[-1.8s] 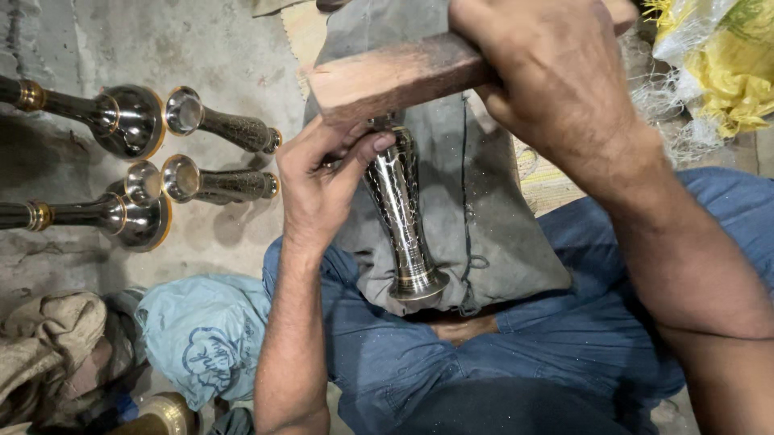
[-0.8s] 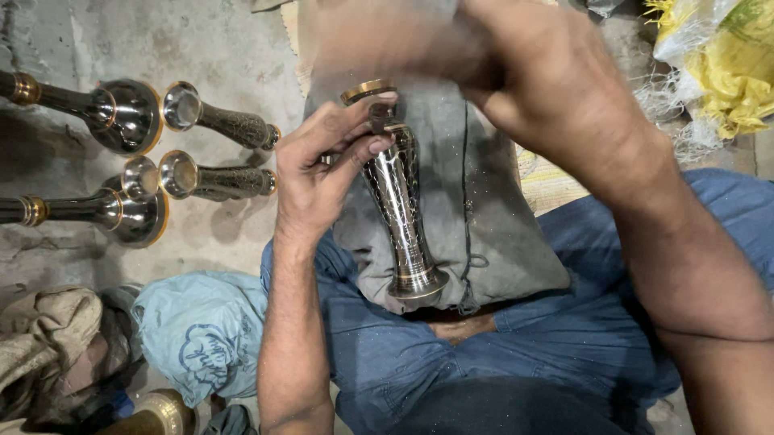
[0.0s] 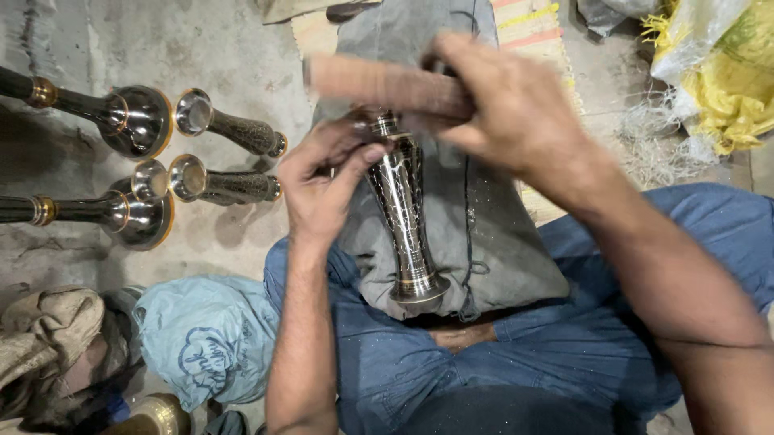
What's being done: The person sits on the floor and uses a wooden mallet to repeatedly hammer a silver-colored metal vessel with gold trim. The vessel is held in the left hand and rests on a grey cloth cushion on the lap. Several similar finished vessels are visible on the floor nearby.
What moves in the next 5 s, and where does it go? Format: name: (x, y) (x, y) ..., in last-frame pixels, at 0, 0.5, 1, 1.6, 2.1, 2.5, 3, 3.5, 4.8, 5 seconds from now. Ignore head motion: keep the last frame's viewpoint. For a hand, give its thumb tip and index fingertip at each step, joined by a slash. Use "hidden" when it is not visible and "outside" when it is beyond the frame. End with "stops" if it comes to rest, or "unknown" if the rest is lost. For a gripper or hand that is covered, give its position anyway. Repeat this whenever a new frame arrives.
wooden block mallet: (423, 92) (415, 95) (528, 16) (439, 61) (451, 79) (431, 51) (449, 85) (415, 94) (442, 102) (456, 99)
small metal chisel: (365, 133) (373, 126) (384, 123) (382, 124) (380, 124) (378, 125) (371, 130) (364, 135) hidden hidden
left hand: (371, 151)/(360, 125) (382, 145)/(365, 109) (389, 147)/(378, 106) (389, 146)/(376, 110) (389, 148)/(379, 108) (383, 152)/(378, 120) (382, 152)/(371, 122) (371, 155)/(361, 127) (399, 199)/(381, 180) (398, 196)/(377, 173)
right hand: (435, 124)/(432, 55) (418, 145)/(412, 79) (477, 49)/(497, 23) (479, 60)/(486, 46) (467, 77)/(472, 51) (453, 87)/(452, 34) (467, 83)/(476, 61) (433, 120)/(429, 62) (459, 95)/(462, 72) (456, 87)/(471, 69)

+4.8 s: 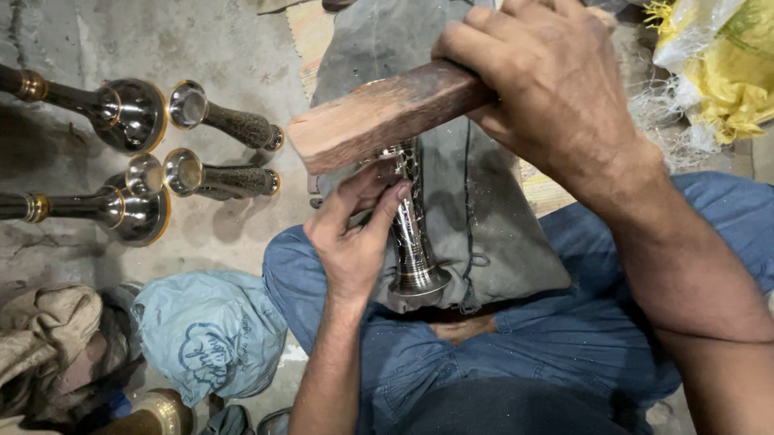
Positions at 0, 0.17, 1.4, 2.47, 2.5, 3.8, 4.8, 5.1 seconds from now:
wooden block mallet: (441, 92) (456, 89) (424, 125) (409, 92) (402, 125) (433, 106) (430, 113) (412, 101)
left hand: (398, 192)/(380, 172) (397, 189)/(376, 165) (396, 186)/(376, 157) (397, 190)/(381, 157) (397, 189)/(382, 158) (388, 189)/(378, 182) (393, 191)/(378, 170) (391, 196)/(375, 168)
right hand: (459, 85)/(463, 61) (456, 76)/(471, 57) (443, 112)/(436, 71) (417, 135)/(412, 87) (423, 126)/(417, 83) (452, 108)/(443, 76) (457, 116)/(450, 80) (434, 119)/(434, 89)

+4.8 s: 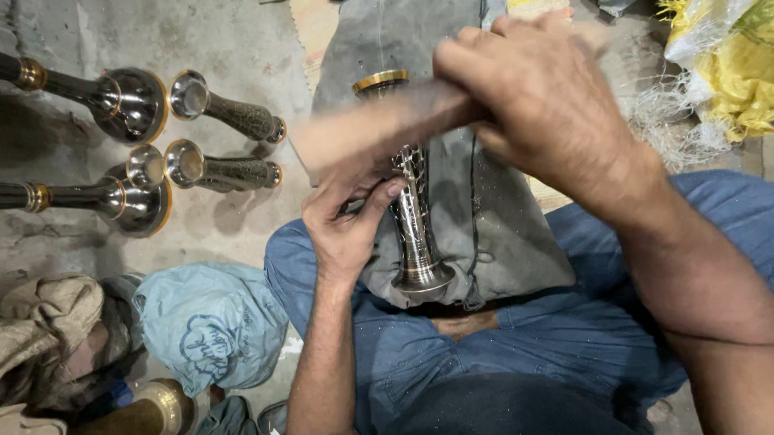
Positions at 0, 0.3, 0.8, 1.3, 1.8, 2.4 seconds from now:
wooden block mallet: (435, 106) (417, 94) (422, 123) (442, 115) (422, 111) (406, 87)
small metal chisel: hidden (381, 167) hidden hidden hidden (319, 163)
left hand: (396, 186)/(381, 164) (394, 191)/(379, 162) (390, 190)/(382, 163) (388, 190)/(378, 165) (386, 190)/(381, 168) (344, 182)/(324, 160)
right hand: (463, 110)/(457, 73) (440, 113)/(440, 82) (447, 115)/(444, 75) (453, 110)/(447, 83) (450, 120)/(450, 83) (400, 162)/(390, 71)

